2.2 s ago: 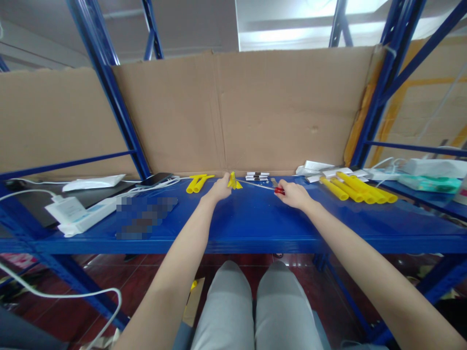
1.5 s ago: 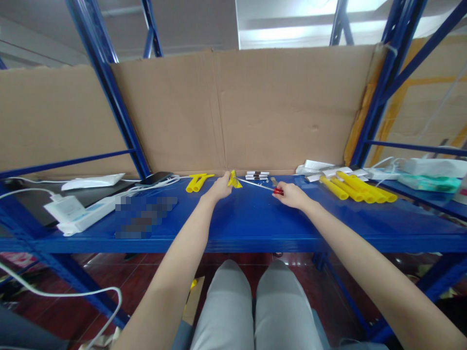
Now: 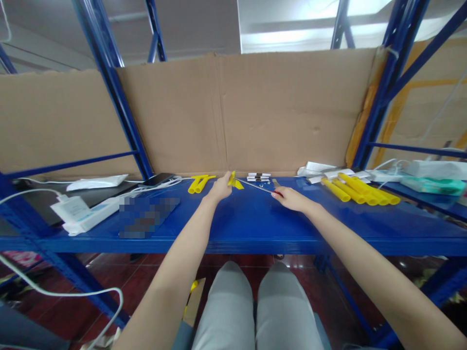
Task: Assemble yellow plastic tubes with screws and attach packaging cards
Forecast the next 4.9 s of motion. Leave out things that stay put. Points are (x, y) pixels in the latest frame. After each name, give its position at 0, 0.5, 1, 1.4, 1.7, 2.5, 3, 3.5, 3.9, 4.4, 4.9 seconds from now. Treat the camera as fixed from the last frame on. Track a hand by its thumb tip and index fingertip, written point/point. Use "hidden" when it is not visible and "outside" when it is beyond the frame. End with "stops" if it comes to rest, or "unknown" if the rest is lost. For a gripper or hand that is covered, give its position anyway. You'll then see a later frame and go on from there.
right hand: (272, 194)/(274, 197) (273, 195)/(275, 195) (273, 195)/(275, 193) (274, 194)/(276, 194) (275, 194)/(276, 191) (278, 198)/(279, 197) (275, 198)/(276, 195) (248, 184)/(248, 182) (242, 179)/(241, 180) (243, 177)/(240, 180) (249, 177)/(247, 180)

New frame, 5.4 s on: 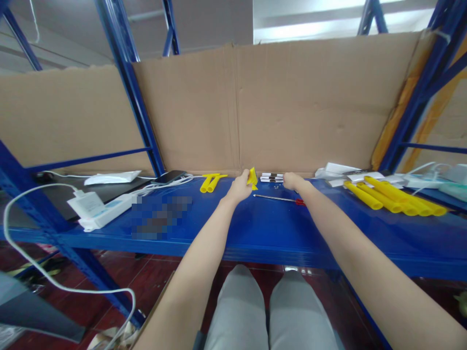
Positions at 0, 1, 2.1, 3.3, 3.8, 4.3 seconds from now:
yellow T-shaped plastic tube: (252, 177) (252, 178) (253, 179) (270, 194) (274, 193) (235, 186)
left hand: (249, 185)/(253, 178) (250, 186)/(253, 178) (250, 186)/(253, 178) (276, 181)/(280, 177) (278, 184)/(282, 180) (258, 182)/(270, 177)
right hand: (285, 184)/(282, 181) (282, 186)/(275, 185) (281, 183)/(278, 184) (288, 172)/(283, 175) (292, 175)/(287, 179) (286, 170)/(280, 175)

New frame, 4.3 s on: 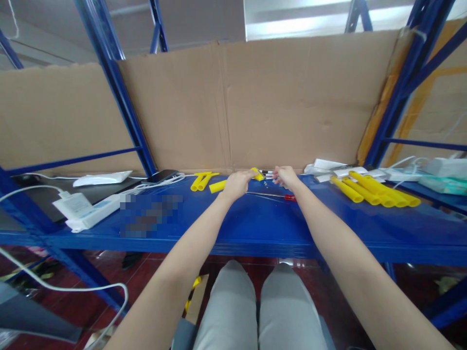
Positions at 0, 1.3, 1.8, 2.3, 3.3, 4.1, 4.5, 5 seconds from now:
yellow T-shaped plastic tube: (225, 185) (224, 194) (222, 194) (223, 194) (223, 192) (212, 196) (212, 197) (210, 200)
small yellow plastic plate: hidden hidden hidden hidden (254, 186) (263, 155) (279, 160) (255, 176)
left hand: (247, 180)/(259, 175) (249, 187)/(259, 181) (246, 186)/(256, 179) (248, 187)/(258, 180) (244, 188)/(249, 187) (230, 182)/(233, 180) (231, 183)/(232, 181) (229, 186)/(230, 184)
right hand: (275, 168)/(270, 173) (260, 181)/(263, 182) (283, 175)/(284, 179) (280, 179)/(286, 179) (255, 187)/(260, 193) (265, 160)/(266, 160) (277, 157)/(283, 155) (256, 181)/(254, 182)

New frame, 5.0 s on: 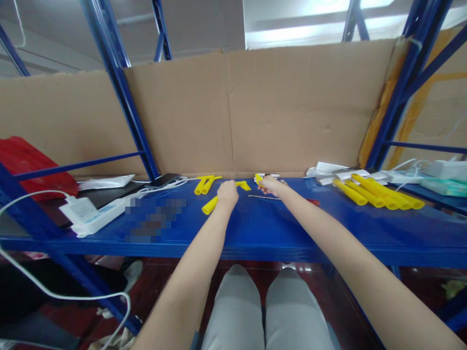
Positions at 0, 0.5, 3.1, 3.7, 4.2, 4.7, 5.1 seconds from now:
yellow T-shaped plastic tube: (214, 203) (215, 208) (217, 185) stops
small yellow plastic plate: (258, 179) (244, 183) (249, 186) stops
yellow T-shaped plastic tube: hidden hidden (361, 168) (289, 125) (257, 174) (259, 173) (261, 178)
black and white packaging card: hidden hidden hidden (271, 122) (245, 166) (246, 163) (256, 167)
left hand: (232, 189)/(233, 187) (233, 194)/(233, 191) (234, 177)/(233, 171) (248, 177)/(236, 167) (248, 178)/(229, 162) (254, 180)/(245, 160) (258, 183)/(257, 168)
right hand: (259, 184)/(257, 184) (245, 184)/(246, 184) (365, 170)/(370, 167) (290, 127)/(297, 121) (262, 182)/(261, 171) (263, 179)/(266, 166) (261, 181)/(263, 166)

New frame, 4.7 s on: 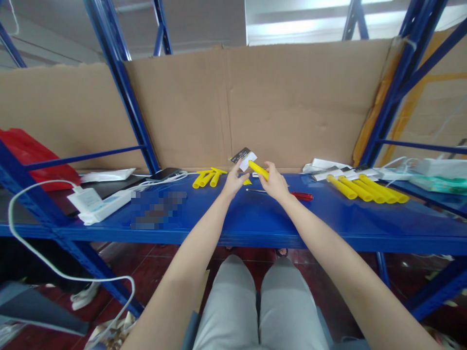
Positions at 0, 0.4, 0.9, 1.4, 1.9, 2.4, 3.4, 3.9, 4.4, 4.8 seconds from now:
yellow T-shaped plastic tube: (256, 168) (258, 173) (257, 173) (259, 172) (262, 169) (259, 173) (253, 177) (230, 168) (234, 179) (237, 182)
black and white packaging card: (244, 158) (253, 162) (253, 162) (260, 163) (264, 162) (259, 165) (250, 170) (251, 176) (264, 170) (270, 169)
left hand: (251, 174)/(243, 156) (255, 177)/(255, 163) (253, 175)/(254, 164) (256, 175)/(259, 168) (239, 163)/(245, 160) (244, 157)/(257, 161) (229, 156)/(248, 159) (220, 159)/(240, 164) (238, 168)/(235, 168) (241, 174)/(237, 171)
right hand: (260, 174)/(263, 162) (258, 176)/(261, 162) (255, 173)/(270, 154) (258, 169)/(267, 164) (262, 164)/(272, 162) (258, 168)/(268, 166) (257, 165)/(260, 170) (260, 163)/(263, 172) (276, 163)/(278, 161) (281, 164)/(280, 162)

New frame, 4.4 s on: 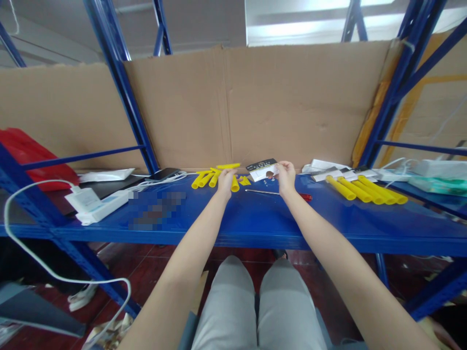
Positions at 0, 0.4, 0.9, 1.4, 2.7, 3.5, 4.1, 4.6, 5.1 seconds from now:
red-handled screwdriver: (277, 193) (277, 193) (277, 193) (277, 193) (277, 193) (277, 193) (282, 191) (287, 177) (287, 177)
yellow T-shaped plastic tube: (233, 180) (236, 182) (239, 183) (242, 187) (244, 186) (238, 186) (235, 192) (234, 196) (235, 197)
left hand: (237, 169)/(234, 169) (240, 174)/(236, 171) (243, 176)/(239, 173) (249, 181)/(247, 176) (248, 176)/(241, 167) (244, 177)/(239, 164) (240, 181)/(241, 176) (242, 183)/(242, 180) (244, 185)/(245, 181)
right hand: (275, 164)/(277, 162) (281, 165)/(279, 162) (267, 163)/(269, 163) (267, 165)/(267, 164) (292, 174)/(289, 175) (288, 186)/(287, 190) (287, 194)/(290, 193) (291, 179)/(292, 177) (290, 179)/(291, 178)

